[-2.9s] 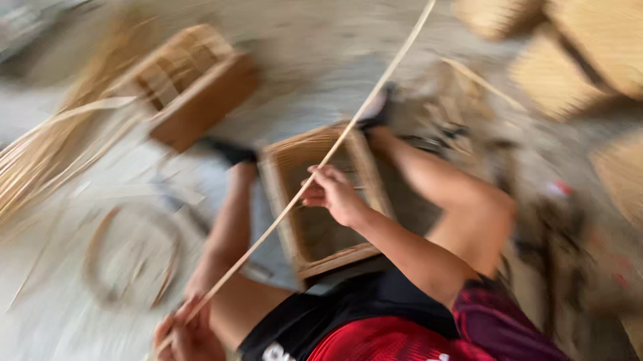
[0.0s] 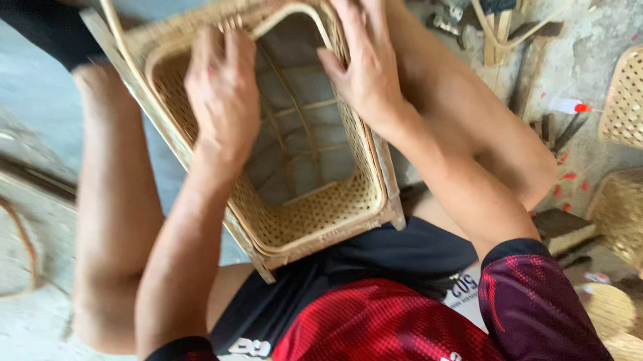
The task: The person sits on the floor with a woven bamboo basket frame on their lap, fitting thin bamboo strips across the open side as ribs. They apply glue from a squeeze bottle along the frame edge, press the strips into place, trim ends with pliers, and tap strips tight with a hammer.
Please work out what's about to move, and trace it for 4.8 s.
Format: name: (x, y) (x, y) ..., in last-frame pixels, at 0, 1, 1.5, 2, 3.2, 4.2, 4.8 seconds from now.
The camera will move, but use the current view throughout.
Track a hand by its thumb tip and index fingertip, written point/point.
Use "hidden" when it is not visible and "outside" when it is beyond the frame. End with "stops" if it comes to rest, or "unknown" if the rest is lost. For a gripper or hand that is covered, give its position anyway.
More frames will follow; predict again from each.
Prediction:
woven basket in wooden frame: (276, 135) (284, 122) (307, 140) (284, 114) (279, 115) (267, 126) (262, 125)
long thin bamboo strip: (286, 12) (318, 32) (246, 172) (205, 19) (184, 31) (200, 31) (200, 29)
left hand: (233, 45)/(234, 40) (163, 59)/(141, 64) unknown
right hand: (322, 51)/outside (302, 106)/(299, 79) (280, 226)/(281, 218) unknown

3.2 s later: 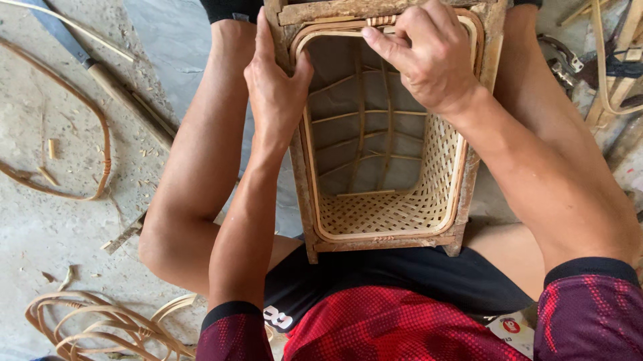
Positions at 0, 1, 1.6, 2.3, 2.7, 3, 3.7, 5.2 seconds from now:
woven basket in wooden frame: (380, 130) (365, 137) (364, 136) (351, 149) (351, 149) (353, 143) (360, 152) (382, 127)
long thin bamboo strip: (327, 30) (341, 34) (347, 35) (358, 50) (349, 45) (346, 44) (363, 38) (388, 18)
metal cutting pliers: (561, 60) (561, 60) (561, 60) (561, 60) (561, 60) (561, 60) (550, 14) (435, 94)
pale bent bamboo loop: (613, 70) (613, 70) (613, 70) (613, 70) (613, 70) outside outside outside
left hand: (302, 52)/(260, 6) (300, 48)/(262, 5) (318, 53)/(292, 6) (345, 55)/(336, 48) (337, 52)/(329, 43) (336, 51)/(328, 40) (353, 45)/(344, 38) (379, 24)/(370, 17)
right hand: (386, 41)/(365, 37) (387, 37)/(399, 37) (385, 37)/(398, 36) (551, 25)/(547, 26) (592, 6)/(592, 7) outside (559, 28)/outside (435, 132)/(434, 124)

